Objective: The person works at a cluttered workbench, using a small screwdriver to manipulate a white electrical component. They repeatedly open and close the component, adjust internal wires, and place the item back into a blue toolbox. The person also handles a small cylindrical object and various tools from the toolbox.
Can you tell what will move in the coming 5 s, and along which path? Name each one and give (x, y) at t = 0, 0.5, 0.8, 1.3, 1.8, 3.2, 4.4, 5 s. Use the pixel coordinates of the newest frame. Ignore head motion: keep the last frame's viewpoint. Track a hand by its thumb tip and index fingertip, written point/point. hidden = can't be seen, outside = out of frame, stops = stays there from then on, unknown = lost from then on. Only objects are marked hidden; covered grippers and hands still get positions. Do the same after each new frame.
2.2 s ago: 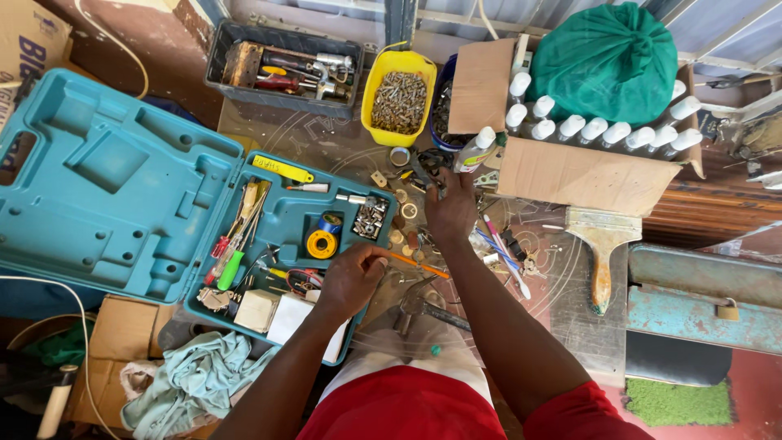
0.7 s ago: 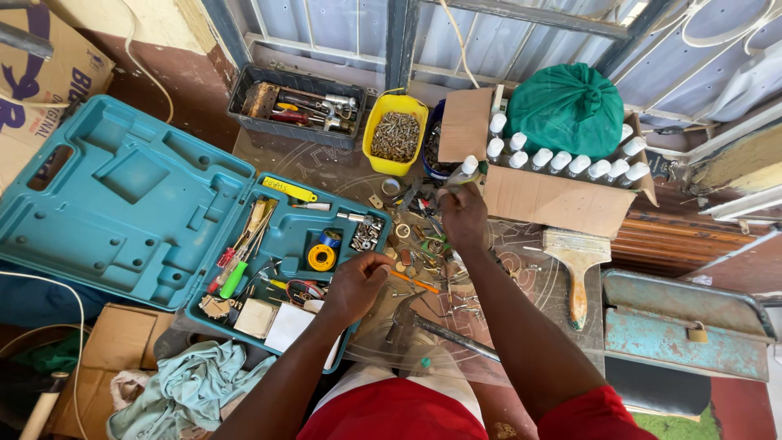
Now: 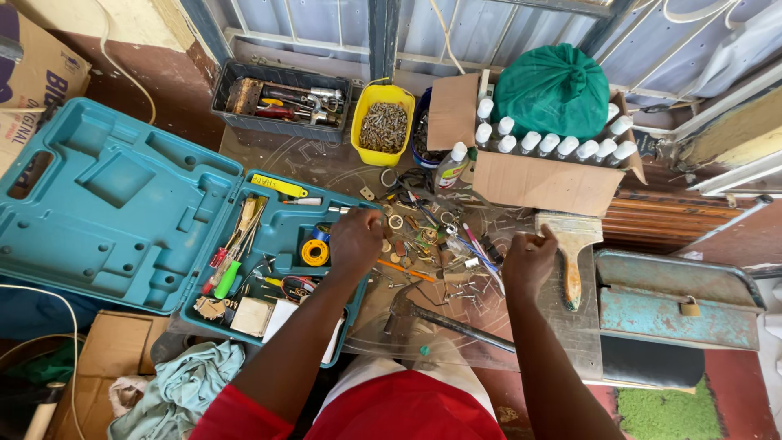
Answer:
small roll of dark tape: (390, 177) (396, 175) (392, 202) (400, 254) (398, 270) (494, 221) stops
left hand: (378, 223)/(381, 218) (398, 174)/(387, 172) (380, 201)/(387, 191) (386, 251)/(389, 230) (387, 255)/(389, 255) (375, 262)/(383, 249) (358, 267)/(356, 243) (348, 264)/(355, 248)
right hand: (521, 240)/(541, 229) (459, 273)/(457, 265) (456, 271)/(456, 265) (401, 274)/(401, 257) (398, 293)/(403, 275) (430, 237)/(427, 225) (352, 275)/(352, 240) (360, 280)/(354, 260)

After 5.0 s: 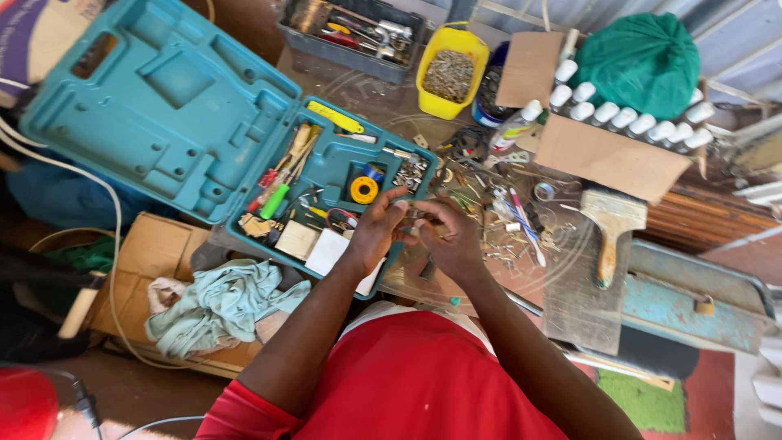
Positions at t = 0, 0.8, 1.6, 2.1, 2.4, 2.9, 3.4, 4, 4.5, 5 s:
round metal cylinder component: (407, 220) (431, 229) (456, 234) (458, 233) (458, 241) (454, 248) (447, 260) (471, 242) (451, 240) (452, 232)
bunch of keys with black fob: (544, 232) (544, 232) (549, 237) (505, 240) (491, 247) (482, 247) (473, 267) (481, 252) (475, 267) (475, 253)
left hand: (403, 209)/(409, 194) (425, 217)/(444, 216) (449, 221)/(467, 219) (452, 235)/(469, 215) (452, 238)/(471, 229) (451, 224)/(471, 238) (469, 241)/(464, 257) (476, 235)/(471, 233) (454, 213)/(464, 224) (449, 209)/(460, 219)
right hand: (420, 224)/(418, 203) (504, 251)/(505, 244) (552, 238)/(559, 242) (520, 245)/(517, 235) (504, 252)/(500, 240) (484, 248)/(478, 236) (471, 253)/(475, 256) (490, 241)/(486, 241) (484, 242)/(471, 248) (466, 245)/(477, 244)

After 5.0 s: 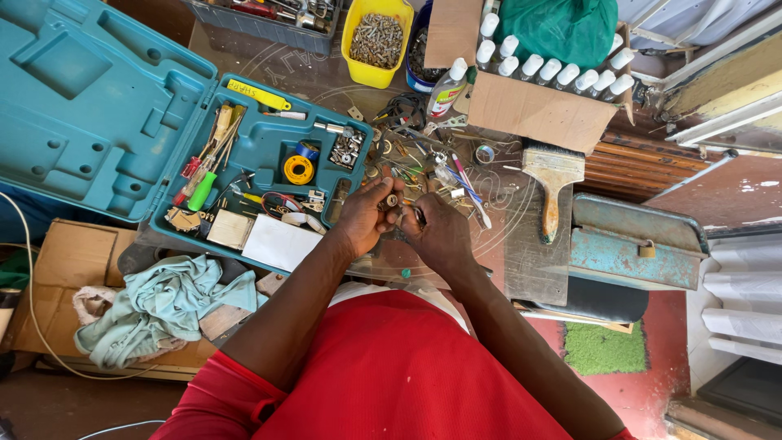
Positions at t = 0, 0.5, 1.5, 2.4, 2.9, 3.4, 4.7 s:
round metal cylinder component: (392, 202) (392, 203) (394, 198) (399, 192) (396, 197) (396, 199) (410, 197)
bunch of keys with black fob: (414, 219) (410, 218) (412, 229) (424, 226) (423, 223) (425, 230) (427, 232)
left hand: (386, 178)/(400, 187) (391, 181)/(403, 191) (398, 180)/(408, 178) (393, 208)/(412, 163) (404, 206)/(410, 177) (395, 211)/(411, 181) (418, 214)/(422, 177)
right hand: (405, 212)/(418, 210) (403, 211)/(413, 209) (412, 197)/(407, 210) (422, 192)/(416, 209) (416, 192)/(414, 213) (416, 200)/(412, 215) (428, 200)/(418, 205)

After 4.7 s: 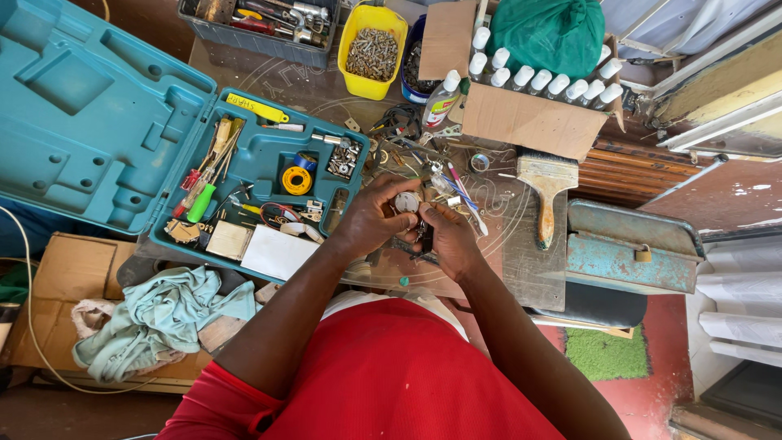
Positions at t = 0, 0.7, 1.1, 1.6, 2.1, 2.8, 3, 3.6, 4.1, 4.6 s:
round metal cylinder component: (407, 203) (410, 201) (382, 204) (358, 193) (343, 200) (300, 199) (298, 196) (296, 197) (304, 195) (307, 192)
bunch of keys with black fob: (424, 237) (428, 235) (499, 202) stops
left hand: (415, 219)/(418, 183) (415, 216)/(415, 175) (373, 187)/(394, 192) (345, 178)/(371, 188) (324, 186)/(358, 195) (305, 193)/(301, 181) (290, 196)/(293, 182) (179, 183)/(183, 179) (177, 189)/(183, 163) (166, 184)/(176, 157)
right hand: (425, 205)/(415, 211) (431, 205)/(418, 213) (495, 205)/(504, 193) (446, 217)/(443, 211) (413, 207)/(411, 198) (307, 211)/(304, 195) (301, 207)/(296, 184) (291, 209)/(285, 186) (301, 209)/(296, 187) (303, 205)/(305, 176)

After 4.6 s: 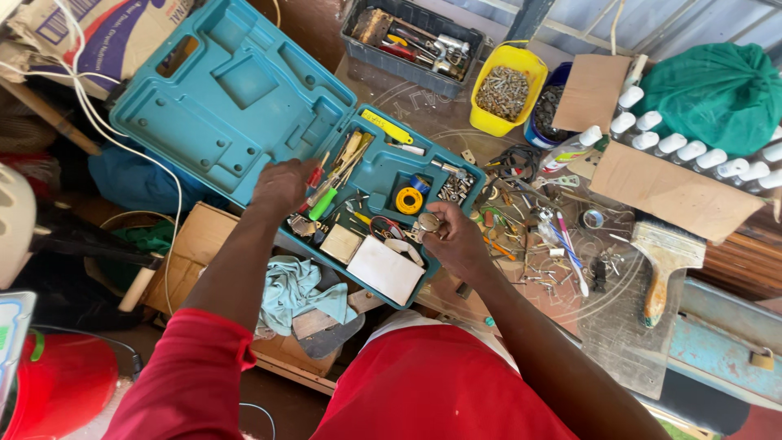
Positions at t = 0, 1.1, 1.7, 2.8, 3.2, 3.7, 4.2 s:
round metal cylinder component: (428, 222) (439, 221) (427, 224) (437, 232) (448, 235) (458, 236) (466, 238)
small red-handled screwdriver: (316, 174) (446, 245) (445, 253) (457, 249) (462, 248) (474, 244) (476, 250)
left hand: (304, 183)/(318, 161) (420, 212)/(442, 214) (413, 203)/(435, 217) (426, 209)/(444, 225) (438, 220)/(451, 228) (448, 222)/(462, 233) (458, 221)/(468, 234)
right hand: (422, 234)/(429, 207) (448, 238)/(440, 222) (456, 251)/(445, 266) (446, 267)/(452, 249) (458, 255)/(467, 237) (481, 251)/(479, 233) (481, 261)/(480, 235)

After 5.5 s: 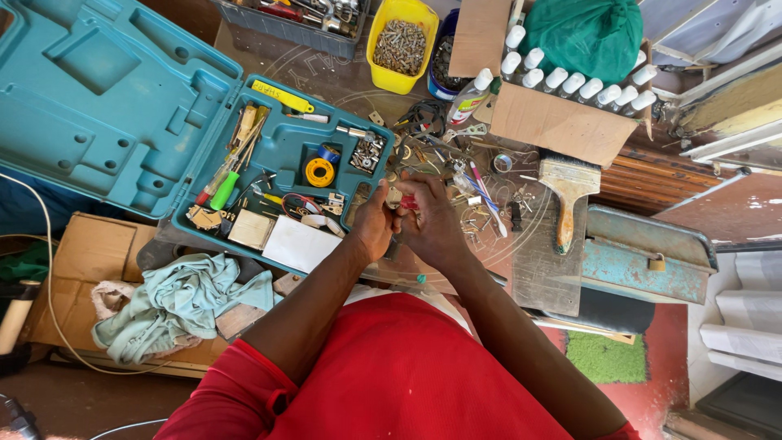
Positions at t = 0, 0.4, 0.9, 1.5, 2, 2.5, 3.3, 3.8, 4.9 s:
round metal cylinder component: (393, 196) (394, 199) (397, 198) (403, 201) (404, 201) (405, 202) (408, 201) (406, 204) (402, 195)
small red-handled screwdriver: (407, 200) (405, 202) (427, 194) hidden hidden (422, 196) (425, 211) (419, 213) (437, 191)
left hand: (382, 181)/(397, 198) (383, 182)/(401, 194) (385, 181)/(402, 194) (395, 185)/(406, 190) (392, 184)/(409, 199) (394, 185)/(407, 200) (395, 182)/(416, 195) (392, 181)/(418, 194) (385, 180)/(406, 192)
right hand: (407, 212)/(403, 183) (403, 212)/(402, 188) (420, 198)/(428, 178) (423, 189)/(427, 192) (418, 194)/(421, 176) (421, 205)/(414, 182) (409, 224)/(422, 182) (405, 224)/(409, 187) (430, 196)/(434, 182)

